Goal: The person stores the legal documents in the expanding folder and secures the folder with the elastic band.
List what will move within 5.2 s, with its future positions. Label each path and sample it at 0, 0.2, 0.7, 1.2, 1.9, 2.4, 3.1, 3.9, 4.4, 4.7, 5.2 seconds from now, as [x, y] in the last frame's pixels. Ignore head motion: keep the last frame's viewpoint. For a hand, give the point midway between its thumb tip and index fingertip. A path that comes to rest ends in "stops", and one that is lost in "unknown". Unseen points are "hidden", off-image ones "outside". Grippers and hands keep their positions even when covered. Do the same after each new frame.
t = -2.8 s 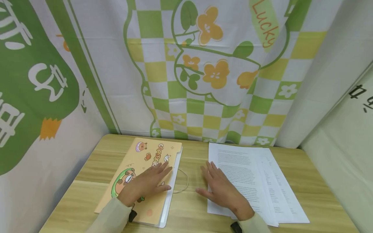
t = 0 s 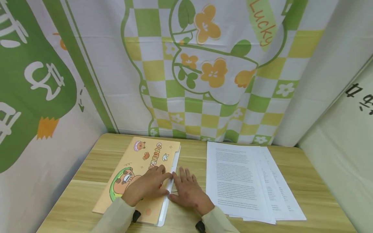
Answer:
left hand: [173, 183] [173, 183] [174, 182] [173, 181] [169, 173] [164, 175] [159, 176] [155, 169] [150, 166] [148, 165] [145, 164]

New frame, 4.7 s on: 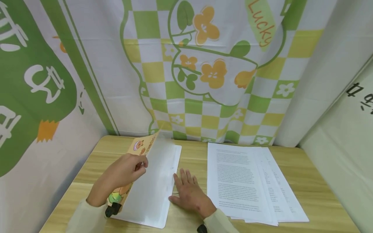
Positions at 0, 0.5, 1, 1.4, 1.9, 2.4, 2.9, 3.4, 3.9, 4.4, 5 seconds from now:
left hand: [148, 167] [145, 165] [148, 163] [149, 162] [147, 161] [146, 159] stops
right hand: [175, 184] [177, 184] [188, 175] [217, 173] [244, 179] [254, 181] [257, 181] [263, 180] [258, 175] [257, 174] [252, 176]

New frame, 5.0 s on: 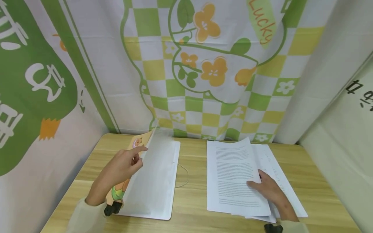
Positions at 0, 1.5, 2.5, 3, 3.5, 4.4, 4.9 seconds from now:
bunch of printed white sheets: [237, 176] [233, 178] [235, 176] [233, 181] [228, 180] [211, 177] [207, 175]
right hand: [252, 173] [253, 175] [255, 174] [256, 175] [250, 174] [233, 170] [228, 168]

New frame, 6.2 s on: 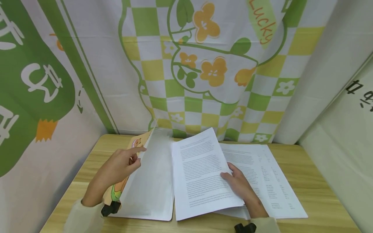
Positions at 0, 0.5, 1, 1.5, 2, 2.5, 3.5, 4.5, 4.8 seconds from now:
bunch of printed white sheets: [203, 174] [203, 174] [200, 175] [196, 171] [197, 172] [196, 171] [196, 174] [197, 168] [196, 168]
right hand: [224, 165] [223, 163] [218, 163] [214, 162] stops

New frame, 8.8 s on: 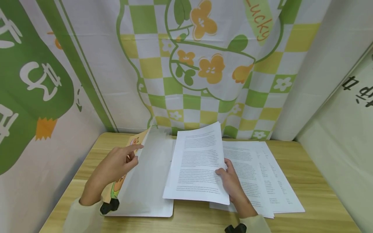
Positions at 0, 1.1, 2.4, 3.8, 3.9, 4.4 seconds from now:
bunch of printed white sheets: [198, 164] [199, 163] [196, 167] [186, 176] stops
right hand: [220, 162] [220, 162] [215, 165] [206, 172] stops

